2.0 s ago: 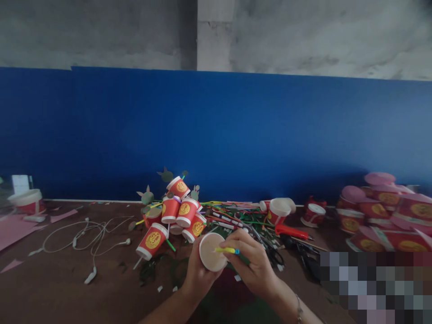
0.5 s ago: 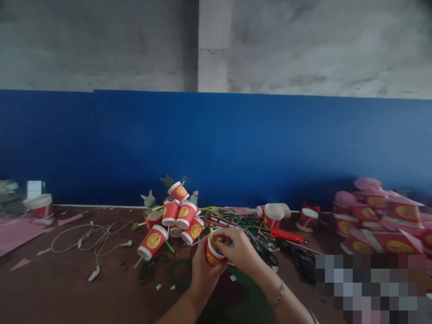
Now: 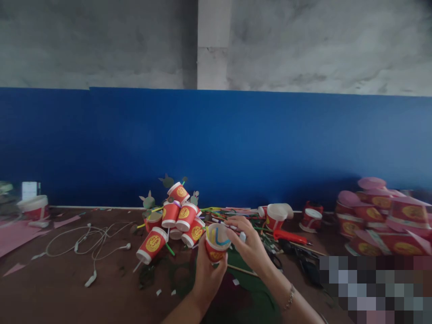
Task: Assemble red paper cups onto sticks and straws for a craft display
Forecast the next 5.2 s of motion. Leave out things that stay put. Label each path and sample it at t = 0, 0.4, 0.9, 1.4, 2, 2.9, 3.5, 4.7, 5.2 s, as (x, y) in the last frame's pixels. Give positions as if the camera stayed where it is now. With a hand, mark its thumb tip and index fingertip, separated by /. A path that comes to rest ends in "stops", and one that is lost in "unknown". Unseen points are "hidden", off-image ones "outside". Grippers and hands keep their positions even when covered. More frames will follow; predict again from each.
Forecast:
red paper cup: (220, 252) (222, 251) (224, 255) (226, 257) (227, 259) (225, 256) (226, 256) (224, 252) (223, 244)
yellow bendy straw: (220, 240) (226, 242) (228, 246) (230, 250) hidden hidden hidden hidden hidden
right hand: (227, 230)/(224, 225) (224, 240)/(217, 241) (229, 249)/(226, 257) (231, 251)/(227, 260) (233, 250)/(230, 262) (226, 246)/(222, 251) (228, 250)/(221, 254) (229, 242)/(224, 244) (224, 246)/(225, 250)

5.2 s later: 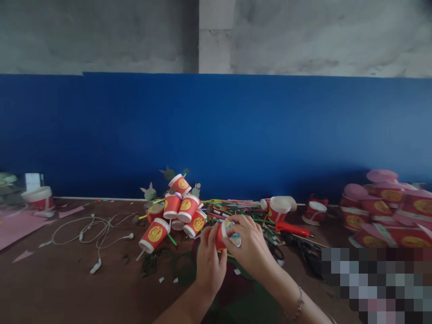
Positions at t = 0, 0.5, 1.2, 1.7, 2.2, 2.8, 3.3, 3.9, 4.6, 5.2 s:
red paper cup: (225, 236) (225, 236) (224, 236) (224, 236) (222, 235) (216, 232) stops
yellow bendy straw: hidden (231, 226) (229, 226) (227, 226) (225, 224) (213, 224) (212, 223) (214, 225) (213, 229) (215, 230)
blue bendy straw: (237, 239) (238, 238) (240, 240) hidden hidden (223, 221) (223, 222) (224, 223) (218, 221) (222, 222)
left hand: (219, 248)/(218, 225) (218, 249)/(220, 225) (218, 248)/(218, 225) (217, 249)/(218, 225) (218, 247)/(215, 223) (219, 241)/(206, 225) (218, 241)/(208, 228) (216, 242)/(208, 228) (214, 240)/(203, 227) (217, 242)/(207, 226)

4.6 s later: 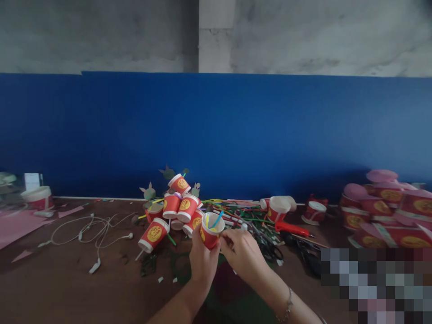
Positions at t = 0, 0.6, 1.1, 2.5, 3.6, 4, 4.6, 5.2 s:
red paper cup: (212, 230) (215, 232) (206, 228) (220, 234) (226, 243) stops
yellow bendy straw: (212, 229) (214, 229) (214, 238) (231, 256) (244, 266) (245, 268) stops
blue bendy straw: (217, 221) (222, 221) (213, 213) (226, 221) (233, 243) stops
left hand: (214, 239)/(203, 226) (216, 242)/(206, 226) (215, 236)/(207, 228) (226, 246)/(214, 224) (232, 257)/(227, 231) (232, 259)/(228, 232) (233, 262)/(229, 234) (233, 264)/(229, 234)
right hand: (224, 239)/(221, 245) (226, 240)/(228, 250) (223, 252)/(231, 261) (233, 220)/(231, 222) (229, 231)/(228, 243) (231, 228)/(228, 236) (234, 229)/(232, 234) (236, 230)/(233, 237)

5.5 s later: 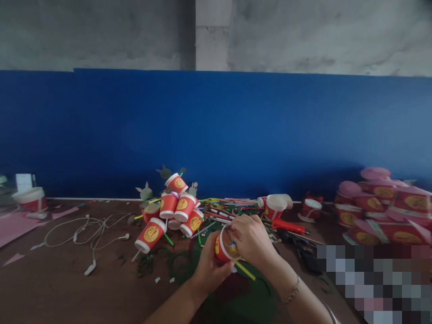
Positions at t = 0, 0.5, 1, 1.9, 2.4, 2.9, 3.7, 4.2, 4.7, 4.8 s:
red paper cup: (226, 245) (227, 246) (229, 251) hidden hidden (223, 244) (217, 238) stops
yellow bendy straw: (244, 269) (246, 271) (250, 277) hidden hidden (209, 251) hidden hidden hidden hidden
blue bendy straw: (233, 242) (232, 243) (234, 247) (226, 243) (231, 248) (227, 242) (217, 219) (218, 220) stops
left hand: (232, 263)/(227, 233) (230, 265)/(228, 234) (234, 270)/(233, 240) unknown
right hand: (234, 230)/(234, 237) (232, 228)/(234, 237) (234, 231)/(230, 231) (230, 236)/(224, 232) (238, 241)/(234, 242) (237, 236)/(236, 241) (234, 231)/(232, 236) (234, 232)/(232, 238) (234, 229)/(231, 233) (234, 229)/(231, 233)

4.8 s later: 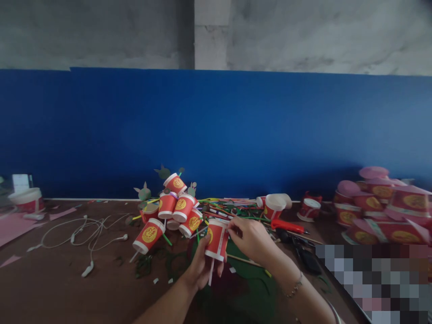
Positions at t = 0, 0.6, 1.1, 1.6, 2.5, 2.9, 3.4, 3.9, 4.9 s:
red paper cup: (217, 239) (220, 241) (226, 241) (220, 239) (221, 238) (221, 239) (217, 242) (222, 244) (228, 252)
yellow bendy straw: hidden hidden (221, 252) (232, 263) (215, 253) (204, 234) (194, 234) (200, 238) (213, 242)
blue bendy straw: (220, 221) (224, 222) (232, 240) (235, 231) (224, 236) (225, 228) (224, 237) (228, 236) (234, 235)
left hand: (209, 232)/(227, 246) (216, 239)/(224, 238) (230, 254)/(218, 231) (223, 251)/(215, 231) (225, 251)/(215, 229) (223, 249)/(214, 230) (223, 249)/(216, 235) (230, 256)/(221, 236) (237, 266)/(227, 238)
right hand: (233, 229)/(229, 233) (239, 229)/(227, 223) (240, 232)/(237, 232) (235, 231)/(227, 231) (232, 218)/(229, 222) (233, 230)/(225, 227) (246, 233)/(242, 239) unknown

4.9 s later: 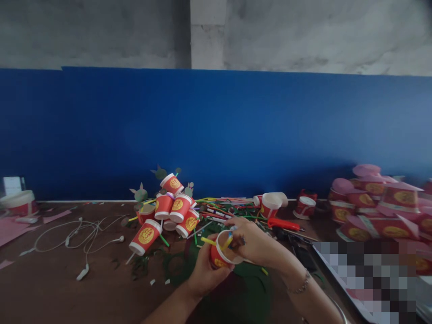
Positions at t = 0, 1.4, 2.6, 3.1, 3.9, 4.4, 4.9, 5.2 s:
red paper cup: (224, 251) (228, 261) (207, 233) (214, 232) (220, 243) (215, 231) (214, 235) (216, 237)
yellow bendy straw: (209, 241) (224, 230) (202, 217) (194, 232) (199, 229) stops
blue bendy straw: (231, 234) hidden (223, 216) (225, 224) (226, 226) (224, 217) (228, 215) (228, 215)
left hand: (233, 265)/(224, 237) (234, 289)/(237, 245) (203, 231)/(207, 225) (212, 242)/(213, 227) (202, 233)/(207, 224) (219, 240)/(213, 224) (215, 237)/(208, 220) (217, 239)/(205, 218)
right hand: (240, 246)/(233, 254) (222, 224)/(226, 236) (232, 216)/(235, 227) (217, 252)/(217, 235) (224, 263)/(217, 246) (223, 246)/(215, 230) (228, 214)/(231, 228) (227, 218)/(226, 225)

